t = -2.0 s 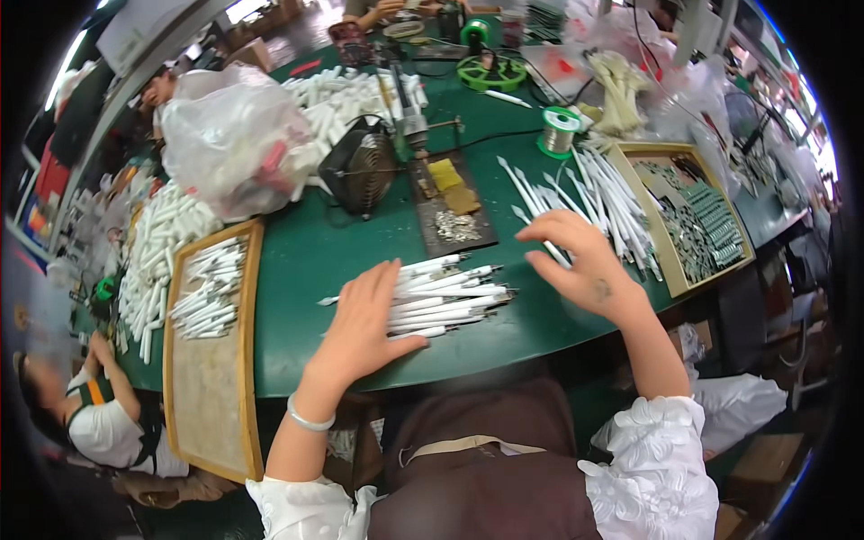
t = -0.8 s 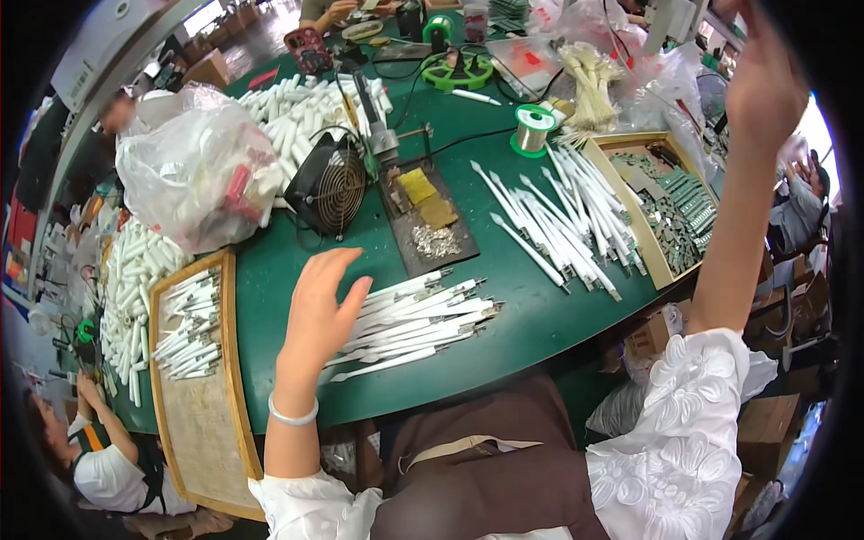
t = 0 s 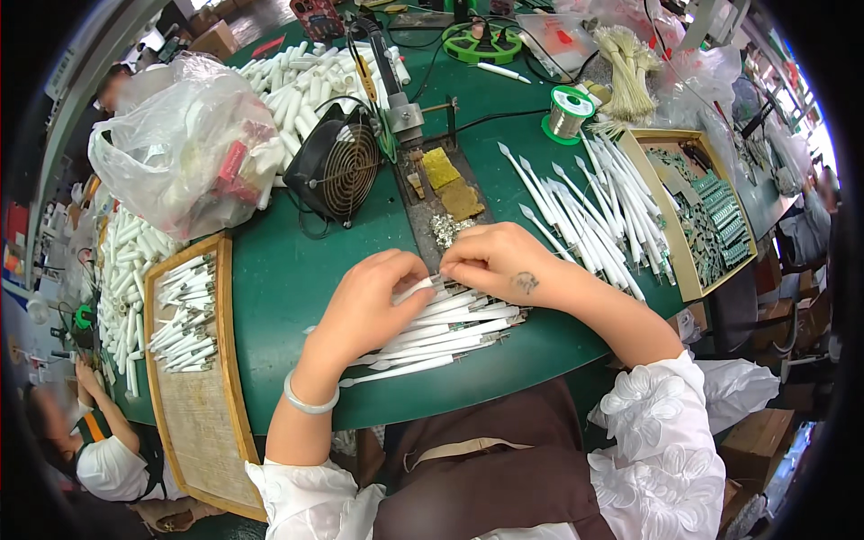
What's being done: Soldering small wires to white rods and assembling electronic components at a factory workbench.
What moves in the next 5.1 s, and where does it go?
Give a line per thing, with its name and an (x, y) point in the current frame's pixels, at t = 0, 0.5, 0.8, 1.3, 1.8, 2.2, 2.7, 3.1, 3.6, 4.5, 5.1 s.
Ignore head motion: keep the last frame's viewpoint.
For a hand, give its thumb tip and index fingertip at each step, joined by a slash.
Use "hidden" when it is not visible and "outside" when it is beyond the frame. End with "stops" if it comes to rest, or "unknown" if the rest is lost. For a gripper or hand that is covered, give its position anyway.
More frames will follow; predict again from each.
white rod with circuit board: (409, 292) (406, 284) (407, 280) (409, 284) (411, 280) (402, 263) (415, 252) (414, 248) (412, 253) (414, 250) (360, 260)
thin piece of solder wire: hidden (471, 254) (457, 255) (459, 255) (462, 254) (470, 230) (464, 227) (461, 220) (471, 223) (459, 220) (474, 226)
left hand: (423, 290)/(420, 281) (432, 274)/(429, 273) (429, 270)/(426, 268) (432, 267)/(432, 267) (427, 272)/(429, 271) (425, 250)/(423, 251) (427, 231)/(425, 232) (426, 222)/(423, 226) (427, 229)/(425, 233) (423, 221)/(428, 225) (378, 245)/(376, 251)
right hand: (454, 273)/(452, 267) (449, 263)/(451, 262) (450, 266)/(447, 257) (455, 272)/(452, 265) (452, 270)/(456, 251) (461, 236)/(466, 232) (455, 234)/(464, 228) (451, 228)/(459, 225) (459, 230)/(467, 227) (451, 226)/(456, 222) (476, 233)/(478, 225)

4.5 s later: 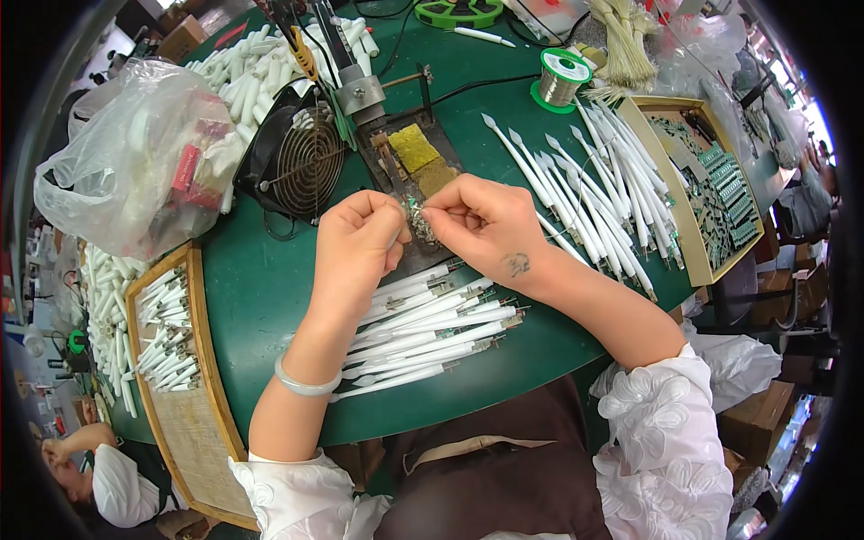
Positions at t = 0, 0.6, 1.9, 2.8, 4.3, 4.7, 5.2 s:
white rod with circuit board: (387, 251) (330, 264) (270, 293) stops
white rod with circuit board: (402, 282) (402, 282) (395, 284) (391, 246) (384, 249) (383, 250) (353, 254)
thin piece of solder wire: (439, 209) (457, 215) (450, 237) (441, 208) (437, 208) (438, 208) (448, 225)
left hand: (397, 214)/(403, 218) (349, 244)/(347, 250) (422, 264)/(426, 266) (400, 215)/(401, 222) (400, 214)/(401, 220) (402, 214)/(401, 220) (376, 232)/(375, 237)
right hand: (430, 218)/(436, 212) (459, 222)/(462, 214) (443, 255)/(449, 250) (432, 217)/(441, 213) (428, 217)/(438, 216) (430, 215)/(438, 217) (443, 229)/(450, 229)

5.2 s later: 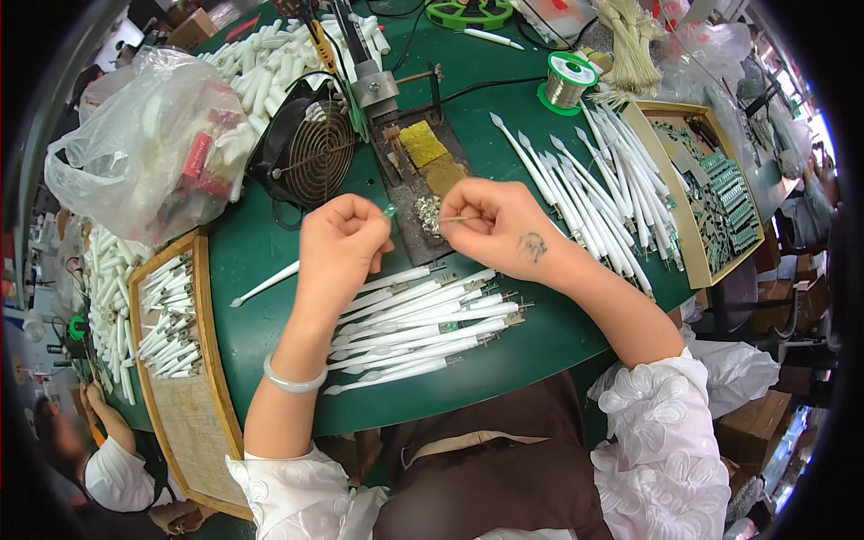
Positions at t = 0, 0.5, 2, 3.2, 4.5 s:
white rod with circuit board: (362, 243) (283, 291) stops
white rod with circuit board: (389, 281) (389, 281) (392, 279) (406, 260) (403, 230)
thin piece of solder wire: (455, 219) (440, 257) (440, 240) (436, 236) (443, 209)
left hand: (385, 223)/(384, 228) (332, 270)/(326, 262) (418, 254)/(418, 255) (412, 245)/(415, 249) (404, 209)/(406, 210)
right hand: (450, 222)/(457, 222) (456, 266)/(459, 262) (443, 248)/(439, 237) (437, 247)/(439, 233) (437, 214)/(446, 209)

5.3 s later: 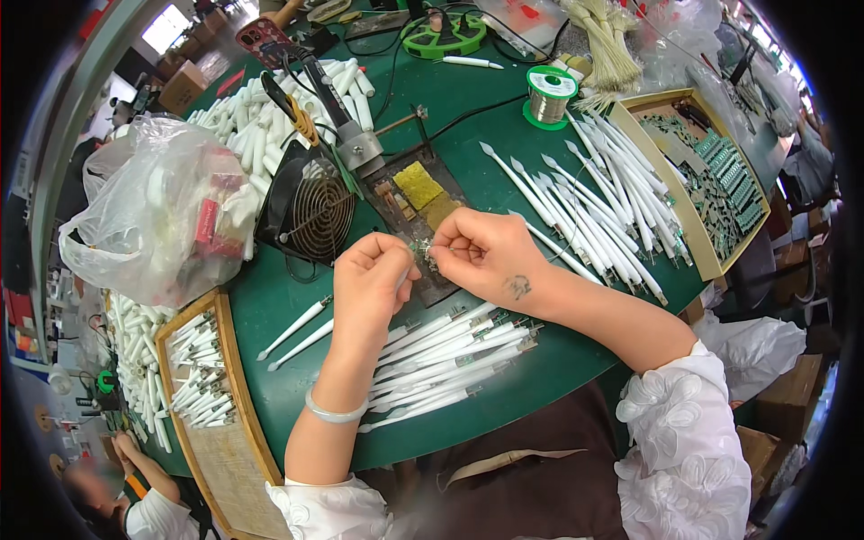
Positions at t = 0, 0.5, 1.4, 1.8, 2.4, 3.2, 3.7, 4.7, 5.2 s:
white rod with circuit board: (397, 285) (396, 285) (395, 285) (393, 282) (387, 283) (299, 327) stops
white rod with circuit board: hidden hidden hidden hidden (378, 344) (378, 344) (375, 336) (401, 326) (401, 323)
thin piece of solder wire: (443, 247) (446, 247) (446, 247) (441, 244) (445, 240) (444, 278) (444, 286) (443, 292) (445, 285)
left hand: (405, 255)/(407, 256) (406, 253)/(408, 254) (408, 256)/(409, 257) (408, 251)/(409, 253) (392, 254)/(395, 257) (347, 317)/(338, 310) (394, 327)/(387, 322) (410, 294)/(420, 300) (420, 302)/(423, 298)
right hand: (437, 257)/(444, 249) (438, 254)/(446, 249) (443, 254)/(448, 248) (438, 254)/(443, 247) (444, 249)/(450, 244) (447, 287)/(451, 278) (447, 294)/(450, 286) (445, 295)/(436, 291) (446, 293)/(444, 286)

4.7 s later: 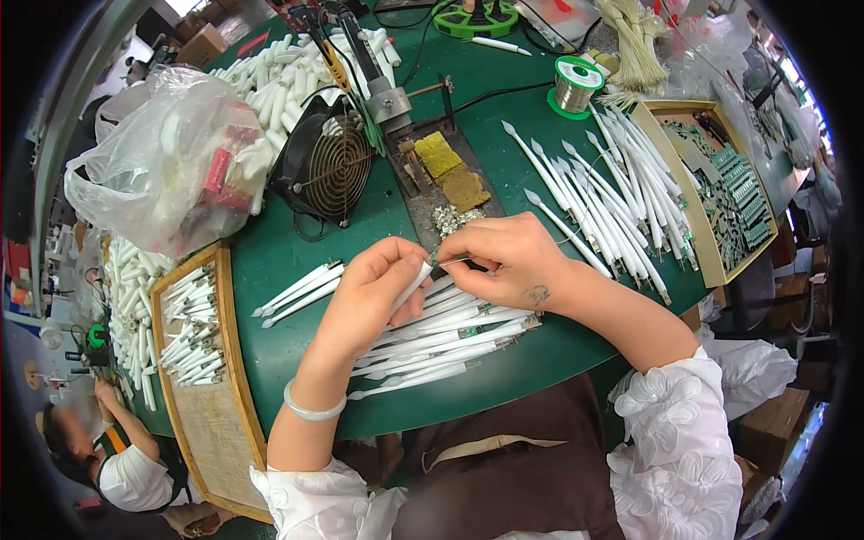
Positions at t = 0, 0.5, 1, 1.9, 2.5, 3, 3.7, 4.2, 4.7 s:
white rod with circuit board: (409, 288) (409, 285) (413, 289) (411, 276) (414, 253) (413, 250) stops
thin piece of solder wire: (454, 261) (457, 253) (444, 260) (457, 242) (459, 220) (456, 213) stops
left hand: (420, 259)/(428, 267) (429, 269)/(432, 266) (436, 276)/(435, 272) (427, 262)/(427, 263) (424, 226)/(423, 229) (425, 217)/(421, 222) (434, 228)/(431, 234) (428, 220)/(427, 224) (424, 219)/(425, 221)
right hand: (454, 264)/(447, 258) (456, 262)/(455, 254) (452, 268)/(447, 259) (452, 253)/(454, 248) (458, 227)/(467, 220) (452, 221)/(464, 217) stops

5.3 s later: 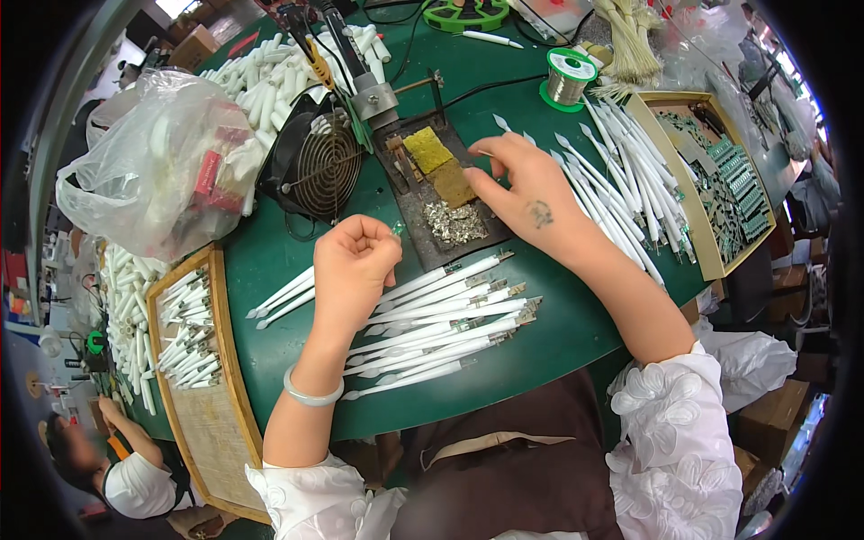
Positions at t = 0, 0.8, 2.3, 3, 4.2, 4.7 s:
white rod with circuit board: (370, 263) (328, 288) (312, 303) stops
white rod with circuit board: (406, 289) (406, 289) (411, 274) (408, 282) (401, 246) (402, 243)
thin piece of solder wire: (483, 154) (472, 158) (462, 228) (455, 233) (458, 207) (450, 208)
brown cleaning sponge: (454, 184) (452, 171) (470, 162) stops
left hand: (395, 240)/(392, 242) (354, 267)/(350, 260) (404, 269)/(401, 276) (427, 277)/(427, 265) (417, 225)/(420, 227) (420, 215)/(421, 218)
right hand: (474, 180)/(480, 165) (452, 177)/(449, 164) (455, 254)/(444, 240) (455, 260)/(446, 247) (453, 213)/(462, 212) (443, 215)/(450, 211)

